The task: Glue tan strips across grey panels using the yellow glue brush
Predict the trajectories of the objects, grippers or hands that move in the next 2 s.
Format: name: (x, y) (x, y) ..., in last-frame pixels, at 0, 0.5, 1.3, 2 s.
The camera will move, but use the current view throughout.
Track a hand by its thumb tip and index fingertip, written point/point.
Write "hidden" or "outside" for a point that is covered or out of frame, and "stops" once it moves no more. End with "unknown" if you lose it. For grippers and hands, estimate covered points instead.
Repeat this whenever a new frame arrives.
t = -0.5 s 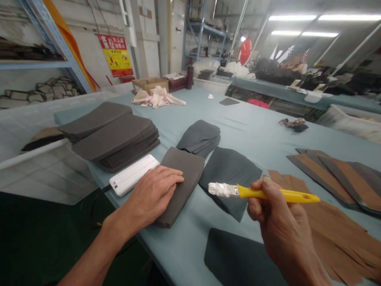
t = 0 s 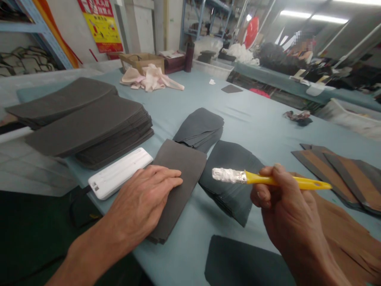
yellow glue brush: (271, 180) (269, 167) (254, 159) (256, 167)
right hand: (273, 161)/(261, 175) (268, 146)/(255, 162) (249, 140)/(242, 154) (260, 154)/(264, 166)

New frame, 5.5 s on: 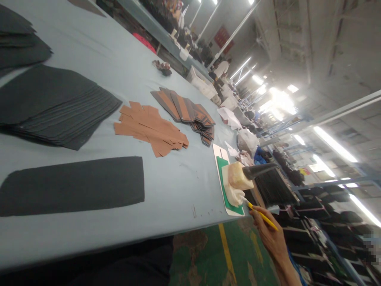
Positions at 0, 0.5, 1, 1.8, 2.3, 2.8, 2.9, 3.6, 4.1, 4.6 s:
yellow glue brush: (261, 214) (266, 223) (191, 174) outside outside outside outside outside outside hidden
right hand: (254, 212)/(253, 209) (260, 224)/(260, 219) (198, 164)/(191, 170) outside/(12, 80) outside outside outside outside outside unknown

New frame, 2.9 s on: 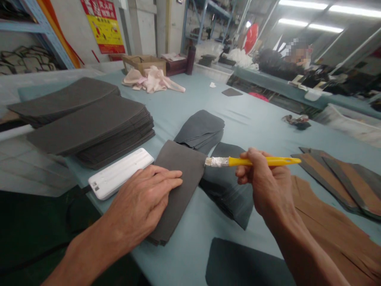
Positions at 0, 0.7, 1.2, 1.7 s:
yellow glue brush: (252, 161) (244, 182) (242, 212) hidden
right hand: (244, 143)/(239, 157) (232, 161)/(229, 178) (225, 189)/(223, 207) unknown

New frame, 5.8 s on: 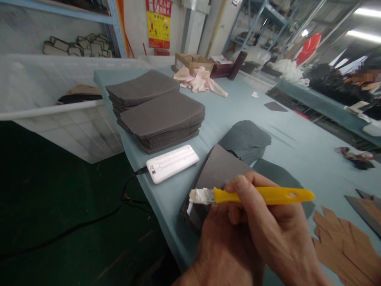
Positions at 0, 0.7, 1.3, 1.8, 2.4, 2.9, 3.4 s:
yellow glue brush: (252, 195) (251, 171) (255, 158) (254, 149) (255, 141) (266, 137) (262, 133)
left hand: (260, 225)/(263, 203) (265, 241)/(251, 196) (265, 240)/(245, 197) (262, 238)/(246, 199) (261, 239)/(245, 198) (262, 238)/(246, 195) (258, 235)/(247, 195)
right hand: (233, 173)/(233, 205) (238, 151)/(234, 175) (248, 139)/(240, 158) (248, 132)/(240, 149) (250, 128)/(241, 142) (265, 122)/(252, 135) (262, 120)/(249, 133)

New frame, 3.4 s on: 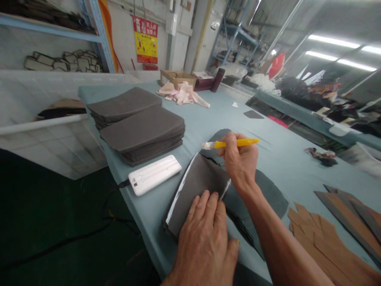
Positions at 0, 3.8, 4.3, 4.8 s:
yellow glue brush: (230, 143) hidden hidden outside
grey panel: (196, 196) (204, 188) (206, 182) (203, 187)
left hand: (233, 237)/(224, 200) (215, 206)/(204, 194) (214, 204)/(207, 194) (210, 204)/(207, 190)

